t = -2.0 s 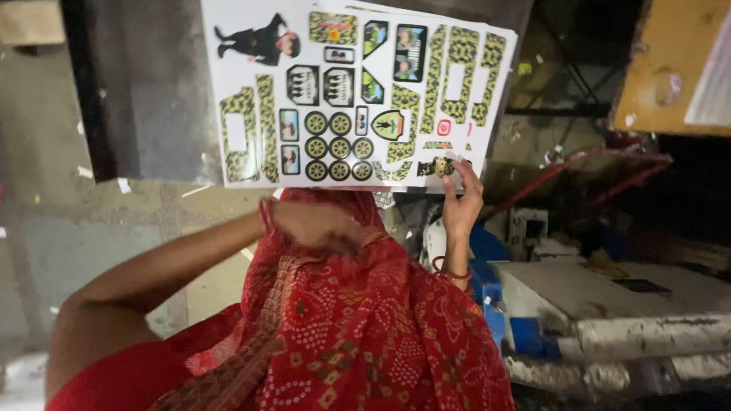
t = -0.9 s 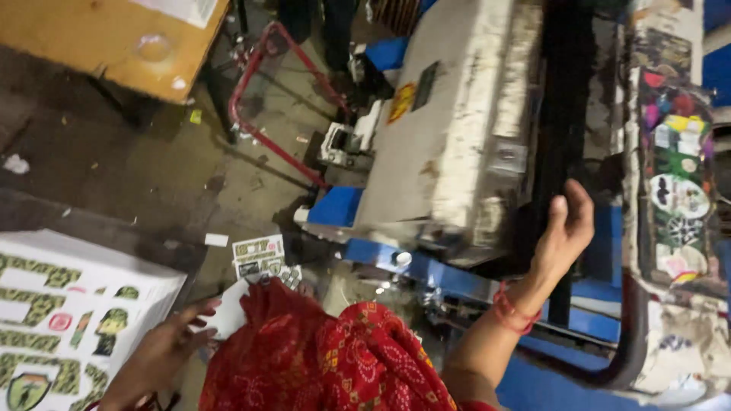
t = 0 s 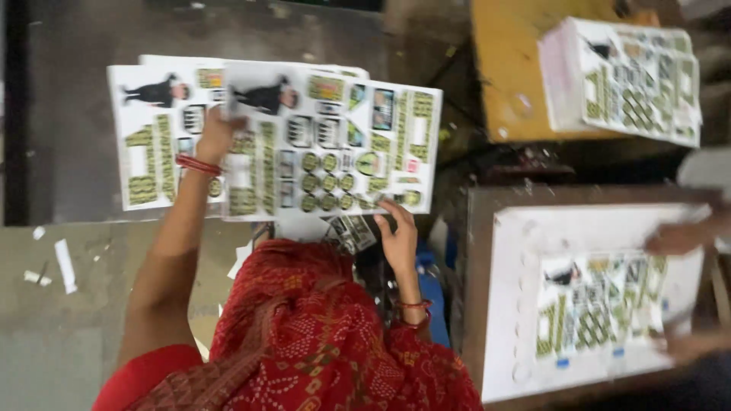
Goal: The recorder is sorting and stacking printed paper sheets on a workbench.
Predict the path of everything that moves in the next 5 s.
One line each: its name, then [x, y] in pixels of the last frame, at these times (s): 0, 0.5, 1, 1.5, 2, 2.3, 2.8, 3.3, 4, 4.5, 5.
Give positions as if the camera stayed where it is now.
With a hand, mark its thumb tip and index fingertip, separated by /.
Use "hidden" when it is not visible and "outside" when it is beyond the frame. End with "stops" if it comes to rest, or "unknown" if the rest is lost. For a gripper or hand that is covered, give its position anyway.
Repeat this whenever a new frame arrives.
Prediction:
camouflage sticker sheet: [331, 146] [250, 115] [280, 109] [280, 109] [280, 109] [280, 109] hidden hidden hidden hidden hidden
camouflage sticker sheet: [601, 303] hidden hidden hidden [617, 328] [472, 176] [246, 103] [263, 114] [267, 115] [267, 115] hidden
camouflage sticker sheet: [640, 82] [640, 82] [640, 82] [640, 82] [640, 82] [640, 82] [640, 82] hidden hidden [559, 290] [269, 134]
left hand: [245, 121]/[240, 117] [146, 35]/[117, 3] [176, 30]/[173, 20] [382, 157]/[391, 144] [448, 250]/[458, 240] [370, 136]/[354, 135] [123, 34]/[100, 12] [159, 25]/[159, 27] [408, 181]/[416, 167] [449, 247]/[456, 233] [184, 83]/[179, 83]
right hand: [375, 217]/[381, 203] [346, 202]/[384, 145] [371, 200]/[397, 179] [537, 396]/[541, 393] [514, 270]/[533, 282] [414, 217]/[427, 202] [329, 175]/[351, 145] [354, 190]/[389, 159] outside [497, 263]/[511, 270] [350, 184]/[358, 168]

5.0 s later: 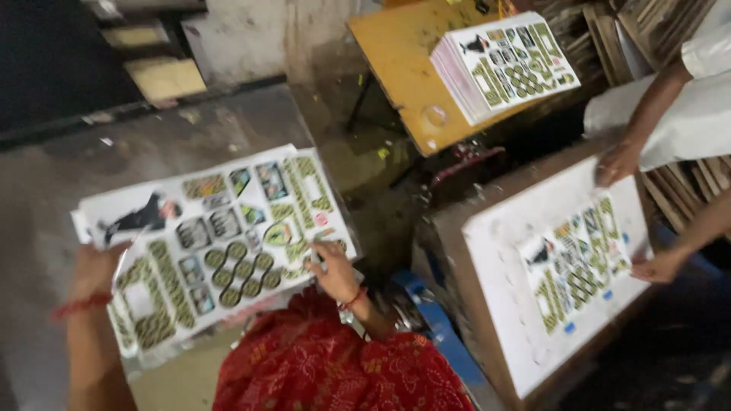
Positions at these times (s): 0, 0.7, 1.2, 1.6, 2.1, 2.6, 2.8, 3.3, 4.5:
camouflage sticker sheet: [223, 251] [206, 252] [196, 234] [196, 234] [196, 234] hidden hidden hidden hidden
camouflage sticker sheet: [577, 260] hidden hidden hidden [466, 241] [194, 233] [194, 237] [202, 238] [202, 238]
camouflage sticker sheet: [514, 63] [514, 63] [514, 63] [514, 63] [514, 63] [514, 63] [514, 63] hidden [483, 255]
left hand: [133, 242]/[131, 244] [99, 211]/[105, 208] [339, 233]/[340, 220] [406, 253]/[405, 245] [388, 241]/[387, 241] [90, 228]/[65, 226] [82, 208]/[65, 189] [122, 196]/[104, 189] [415, 256]/[414, 254]
right hand: [308, 262]/[310, 245] [318, 274]/[333, 233] [432, 320]/[429, 311] [702, 405]/[691, 400] [390, 273]/[398, 254] [283, 263]/[292, 230] [316, 269]/[335, 213] [323, 268]/[341, 231] [425, 274]/[420, 263]

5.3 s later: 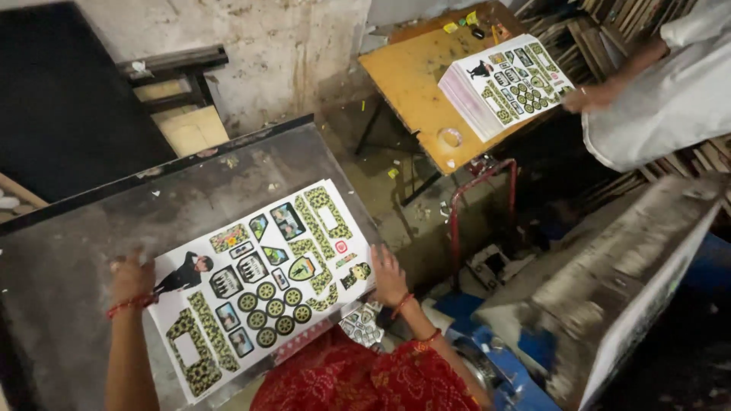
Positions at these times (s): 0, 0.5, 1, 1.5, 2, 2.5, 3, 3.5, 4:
camouflage sticker sheet: hidden hidden hidden [624, 304] [327, 257] [260, 279] [256, 274] stops
camouflage sticker sheet: [514, 80] [514, 80] [514, 80] [514, 80] [514, 80] hidden hidden hidden [637, 291]
left hand: [149, 259]/[136, 249] [187, 245]/[174, 245] [414, 260]/[408, 242] [476, 310]/[478, 296] [241, 248]/[223, 251] [153, 256]/[146, 245] [208, 233]/[195, 228] [420, 259]/[419, 243] [475, 287]/[473, 272]
right hand: [367, 300]/[374, 245] [376, 292]/[386, 263] [595, 368]/[599, 365] [570, 303]/[583, 305] [389, 289]/[387, 273] [371, 286]/[374, 245] [380, 290]/[389, 267] [652, 394]/[650, 380] [565, 284]/[565, 286]

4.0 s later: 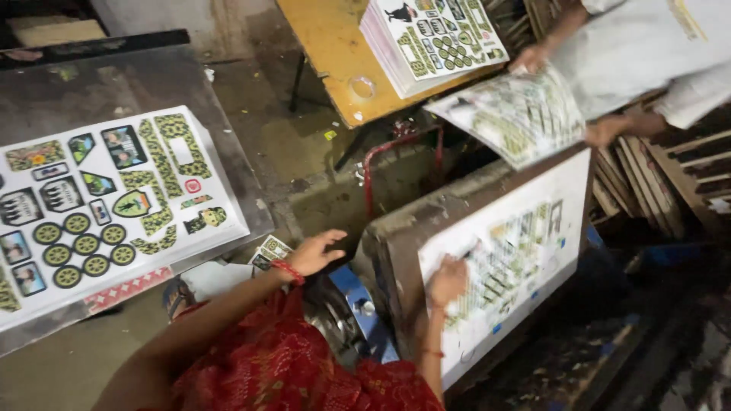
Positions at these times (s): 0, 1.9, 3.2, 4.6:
camouflage sticker sheet: [503, 268] [99, 212] hidden hidden
camouflage sticker sheet: [512, 114] hidden [17, 228] [65, 216]
left hand: [342, 253]/[345, 237] [329, 356]/[337, 363] outside [268, 220]/[268, 207]

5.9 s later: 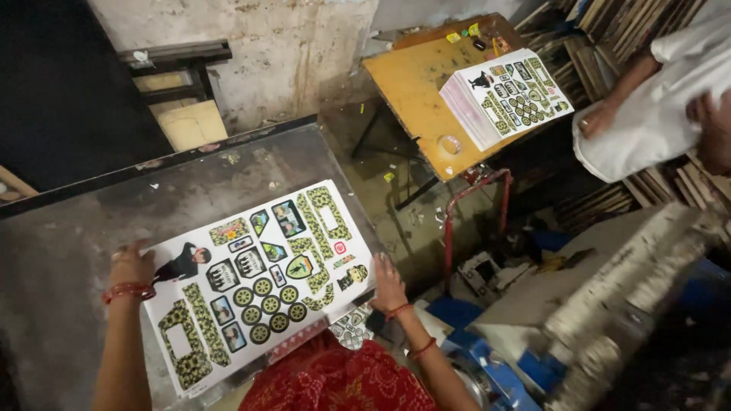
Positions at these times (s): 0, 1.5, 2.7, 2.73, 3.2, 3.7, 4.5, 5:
camouflage sticker sheet: [257, 285] [283, 272] hidden hidden hidden hidden hidden hidden
camouflage sticker sheet: hidden [608, 298] [254, 283] [254, 283] [235, 273] [235, 273] hidden hidden
camouflage sticker sheet: [514, 91] [514, 91] hidden hidden hidden hidden [282, 265] [255, 272]
left hand: [147, 249]/[135, 239] [463, 297]/[459, 283] [149, 249]/[151, 244] [149, 250]/[150, 244] [315, 252]/[316, 238] [425, 283]/[423, 269] [195, 257]/[188, 266] [154, 243]/[150, 236]
right hand: [362, 300]/[373, 251] [547, 292]/[554, 297] [360, 288]/[367, 261] [359, 289]/[369, 261] [413, 320]/[413, 314] unknown

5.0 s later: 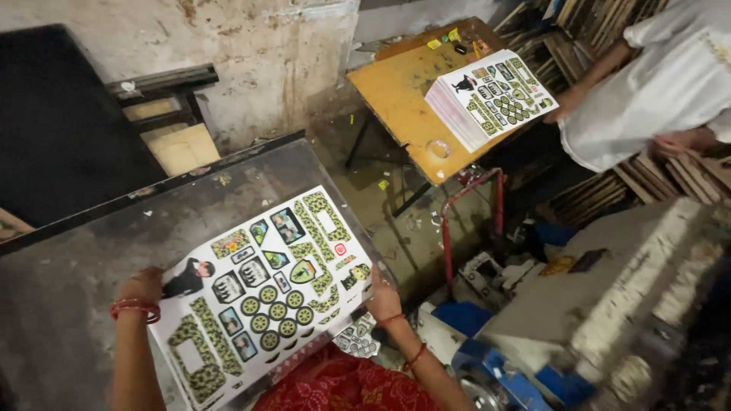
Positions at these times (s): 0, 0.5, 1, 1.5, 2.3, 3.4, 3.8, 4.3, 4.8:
camouflage sticker sheet: hidden hidden hidden [538, 264] [246, 287] [263, 287] [263, 287] [263, 287] hidden
camouflage sticker sheet: [498, 91] [498, 91] [498, 91] [498, 91] [498, 91] [589, 240] [628, 304] [355, 255] [251, 293]
left hand: [158, 271]/[154, 263] [170, 263]/[154, 265] [400, 267]/[399, 258] [458, 289]/[451, 278] [137, 277]/[106, 267] [398, 255]/[395, 241] [447, 299]/[444, 284] [277, 260]/[275, 263] [138, 272]/[118, 258]
right hand: [364, 303]/[376, 263] [383, 307]/[396, 279] [689, 400]/[683, 385] [492, 283]/[495, 281] [346, 300]/[354, 256] [640, 370]/[640, 367] [587, 315]/[599, 312] [392, 288]/[390, 273] [354, 310]/[357, 255]

